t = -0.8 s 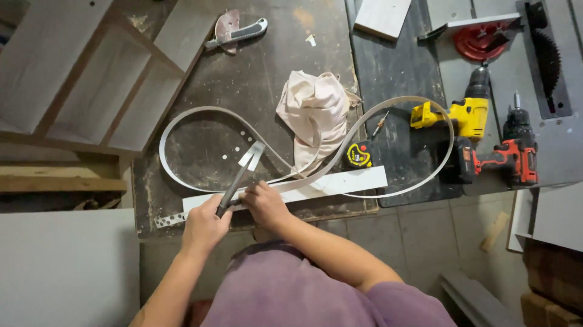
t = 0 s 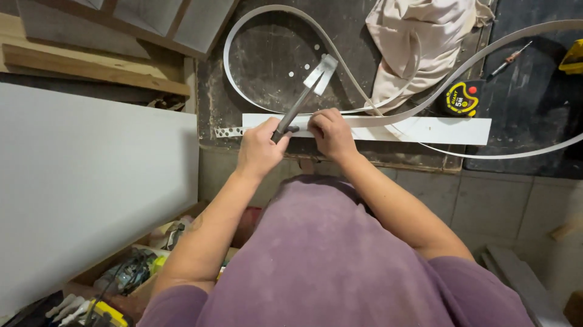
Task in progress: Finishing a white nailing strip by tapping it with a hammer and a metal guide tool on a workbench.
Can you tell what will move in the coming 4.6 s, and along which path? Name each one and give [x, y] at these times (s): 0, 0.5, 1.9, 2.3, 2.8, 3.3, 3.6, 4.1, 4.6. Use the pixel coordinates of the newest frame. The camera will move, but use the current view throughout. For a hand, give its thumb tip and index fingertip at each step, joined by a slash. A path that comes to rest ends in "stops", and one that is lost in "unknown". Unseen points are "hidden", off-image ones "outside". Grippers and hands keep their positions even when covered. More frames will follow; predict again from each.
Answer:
claw hammer with black grip: [291, 114] [297, 115] [303, 117] [248, 161] [226, 170] [184, 133] [187, 129] [206, 114] [206, 117]
dark metal hole punch: [295, 129] [300, 129] hidden [296, 131] [297, 131] [300, 130] [308, 119] [319, 106] [315, 103]
long looped white strip with holes: [387, 120] [385, 120] [381, 121] [383, 121] [382, 124] [378, 122] [373, 123] [358, 121] [353, 118]
left hand: [292, 136]/[284, 134] [297, 136]/[290, 132] [301, 135]/[290, 135] [238, 179]/[235, 191] [222, 197]/[222, 187] [188, 149]/[175, 159] [193, 137]/[179, 143] [214, 120]/[200, 121] [276, 143]/[265, 128]
right hand: [311, 127]/[311, 126] [311, 128]/[313, 127] [299, 133]/[303, 130] [298, 135]/[299, 127] [299, 135]/[299, 128] [299, 134]/[299, 127] [297, 130]/[297, 126] [308, 119]/[306, 116] [302, 113]/[303, 112]

